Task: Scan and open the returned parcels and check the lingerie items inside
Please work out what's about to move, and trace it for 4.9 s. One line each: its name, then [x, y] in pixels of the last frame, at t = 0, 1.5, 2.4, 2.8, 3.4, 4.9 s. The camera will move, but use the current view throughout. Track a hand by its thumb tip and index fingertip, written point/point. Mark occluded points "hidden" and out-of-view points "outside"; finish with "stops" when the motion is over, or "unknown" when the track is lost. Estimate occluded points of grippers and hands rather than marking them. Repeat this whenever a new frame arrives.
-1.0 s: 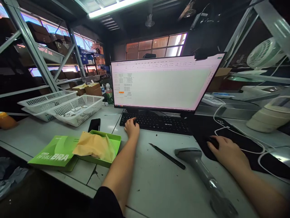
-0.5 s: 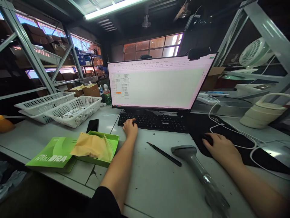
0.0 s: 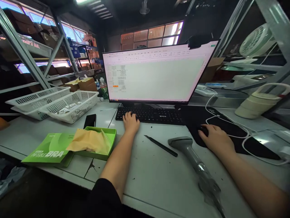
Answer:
left hand: [136, 120]/[135, 117] [133, 121]/[127, 114] [136, 120]/[127, 112] [137, 121]/[131, 115] [133, 119]/[130, 112] [136, 117]/[134, 110]

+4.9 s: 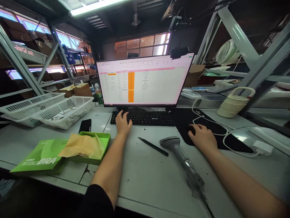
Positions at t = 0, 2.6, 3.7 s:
green box lid with BRA lettering: [40, 156] [40, 156] [49, 164]
green box tray: [90, 149] hidden [102, 150]

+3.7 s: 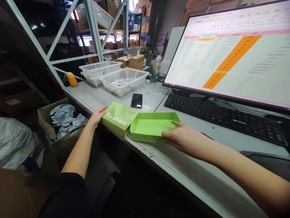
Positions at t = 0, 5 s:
left hand: [109, 111]/[109, 108] [196, 159]/[197, 140]

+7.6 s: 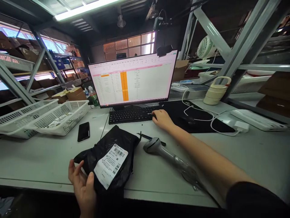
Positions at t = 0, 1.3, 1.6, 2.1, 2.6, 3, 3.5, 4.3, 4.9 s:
black utility knife: [150, 138] [141, 128] [140, 138] [144, 160] [148, 162] [149, 153] [135, 147] hidden hidden
black plastic mailer bag: [110, 159] [108, 154] [100, 165] [114, 169] [116, 176] [101, 168] [117, 180] [117, 188] [125, 171]
right hand: [153, 120]/[151, 118] [133, 139]/[138, 133] [132, 142]/[138, 140] [135, 158]/[140, 164] [136, 155]/[146, 168] [133, 141]/[137, 149] [128, 148]/[130, 145] [124, 150]/[117, 146] [156, 129]/[149, 124]

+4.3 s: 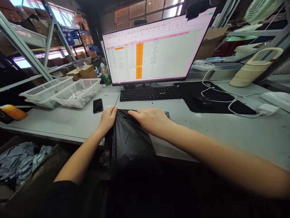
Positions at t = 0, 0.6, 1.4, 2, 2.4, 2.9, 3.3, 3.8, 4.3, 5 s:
grey barcode scanner: [167, 115] [167, 115] [167, 115] [167, 115] [167, 115] [167, 115] [175, 122] [172, 119] [175, 126] [177, 128]
black plastic mailer bag: [129, 142] [137, 131] [128, 145] [124, 138] [124, 151] [130, 151] [130, 149] [128, 148] [128, 150] [131, 146]
plastic-wrapped light blue box marked 7722: hidden [125, 114] [114, 123] [121, 125] [124, 130] stops
left hand: [117, 107]/[114, 115] [113, 108]/[109, 119] [117, 130]/[111, 135] [96, 127]/[93, 134] [116, 139]/[118, 127] [140, 151]/[141, 131] [139, 156]/[143, 135] [138, 156]/[143, 134] [137, 152]/[143, 134] [140, 153]/[143, 133]
right hand: [137, 117]/[130, 115] [169, 103]/[163, 99] [116, 129]/[116, 126] [146, 133]/[158, 137] [146, 143]/[141, 140] [159, 130]/[156, 119] [166, 124]/[162, 119] [166, 127]/[155, 111] [169, 109]/[166, 109] [164, 96]/[162, 92]

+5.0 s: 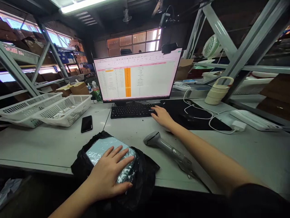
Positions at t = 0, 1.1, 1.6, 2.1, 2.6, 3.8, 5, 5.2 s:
black plastic mailer bag: [120, 176] [99, 170] [101, 166] [80, 166] [61, 164] [81, 167] hidden hidden
plastic-wrapped light blue box marked 7722: [111, 157] [112, 161] [126, 142] [125, 164] [130, 150] [115, 154] [105, 158] [106, 162]
left hand: [130, 184]/[133, 157] [117, 212]/[124, 204] [91, 188]/[100, 182] [75, 163]/[65, 146] [42, 160]/[45, 152] [100, 186]/[87, 157] [76, 159]/[75, 157] [79, 161]/[77, 147]
right hand: [152, 114]/[150, 110] [129, 184]/[119, 171] [137, 128]/[137, 130] [131, 138]/[133, 140] [141, 139]/[141, 145] [132, 129]/[133, 129] [134, 142]/[133, 142] [130, 153]/[125, 150]

